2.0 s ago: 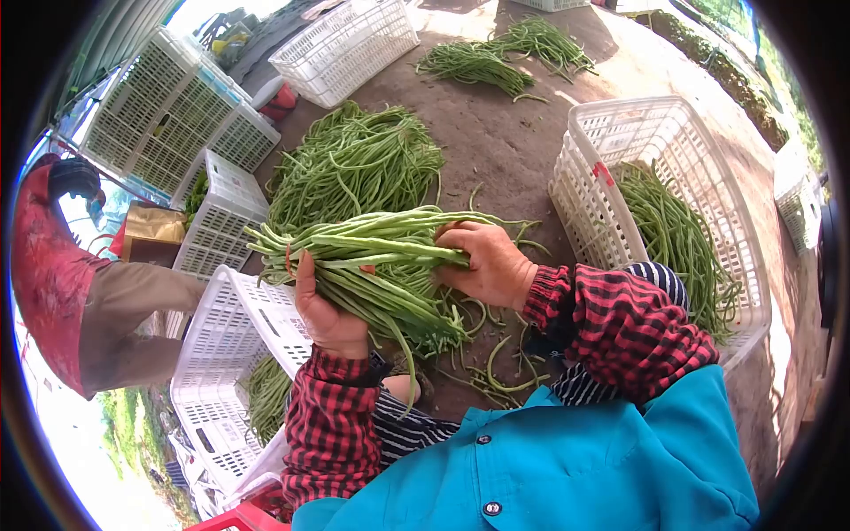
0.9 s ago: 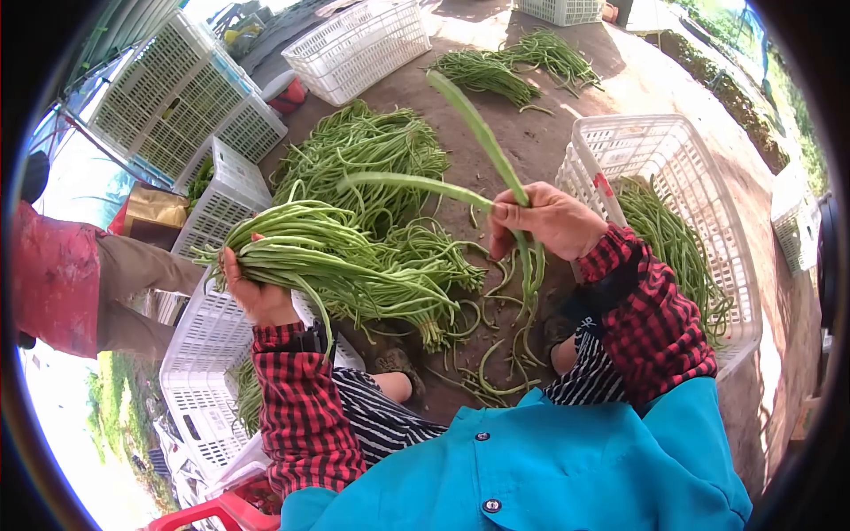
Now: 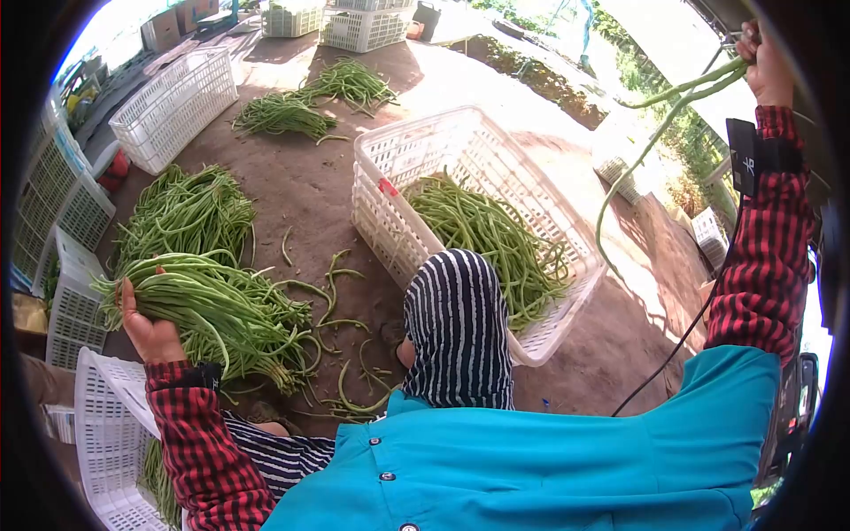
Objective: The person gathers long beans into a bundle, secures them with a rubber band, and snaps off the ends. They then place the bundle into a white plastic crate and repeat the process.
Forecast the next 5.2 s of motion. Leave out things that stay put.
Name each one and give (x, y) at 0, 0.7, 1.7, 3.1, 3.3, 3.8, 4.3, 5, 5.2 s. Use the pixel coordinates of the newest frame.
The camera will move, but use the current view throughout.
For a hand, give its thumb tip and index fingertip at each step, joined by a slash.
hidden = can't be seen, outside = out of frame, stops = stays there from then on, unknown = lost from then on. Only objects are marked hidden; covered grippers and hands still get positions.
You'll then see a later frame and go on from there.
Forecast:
bundle of long beans with red rubber band: (199, 303) (200, 300) (230, 302) (220, 288) (224, 291) (231, 312) (239, 318) (203, 312) (196, 308)
single thin long bean: hidden hidden hidden (258, 200) (282, 218) (253, 231) (245, 242) hidden hidden
left hand: (124, 282)/(130, 271) (135, 281)/(144, 255) (214, 303)/(210, 268) (224, 278)/(217, 263) (228, 285)/(221, 262) (228, 297)/(228, 277) (226, 301)/(230, 283) (163, 295)/(172, 279) (172, 290)/(184, 276)

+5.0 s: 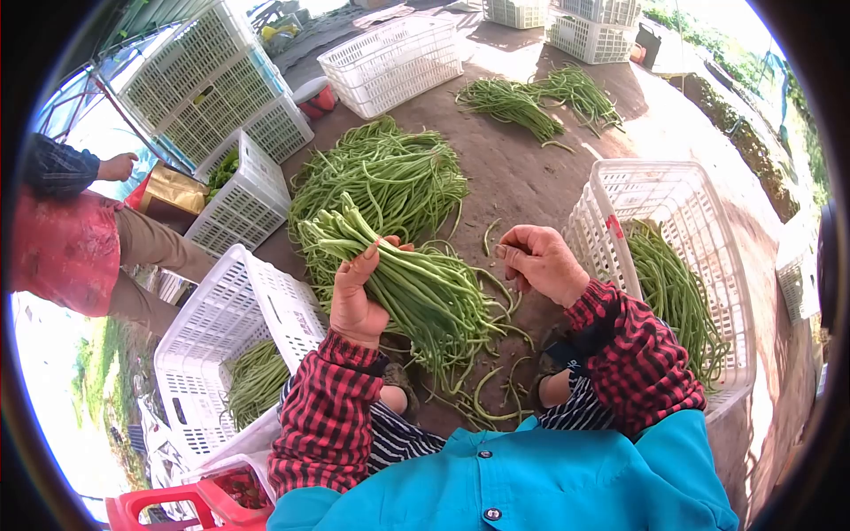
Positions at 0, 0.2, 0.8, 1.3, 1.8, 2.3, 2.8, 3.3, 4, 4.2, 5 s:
bundle of long beans with red rubber band: (409, 283) (405, 277) (433, 293) (432, 288) (470, 294) (469, 291) (453, 297) (448, 291) (452, 300) (452, 298) (447, 281)
left hand: (372, 251)/(386, 238) (386, 251)/(401, 240) (423, 283)/(437, 252) (435, 275)/(433, 249) (477, 281)/(470, 259) (469, 269)/(473, 243) (443, 270)/(453, 237) (432, 285)/(456, 226) (447, 294)/(453, 258) (440, 288)/(444, 253) (428, 255)/(434, 231)
right hand: (495, 257)/(495, 259) (470, 282)/(477, 238) (451, 342)/(440, 269) (455, 338)/(458, 284) (489, 285)/(489, 264) (484, 280)/(487, 260) (467, 278)/(467, 262) (475, 285)/(469, 272) (469, 300)/(469, 282) (472, 298)/(464, 275) (474, 286)/(473, 276)

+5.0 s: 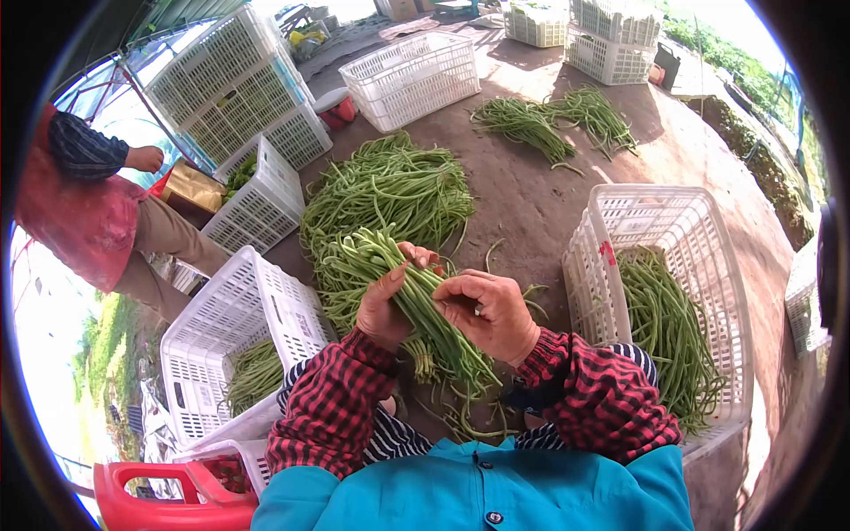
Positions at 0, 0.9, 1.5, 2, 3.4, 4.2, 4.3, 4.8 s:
left hand: (400, 273)/(412, 251) (421, 273)/(421, 256) (398, 262)/(422, 251) (411, 266)/(416, 260) (416, 264)/(411, 251) (372, 255)/(409, 252) (385, 260)/(413, 257) (400, 260)/(402, 258)

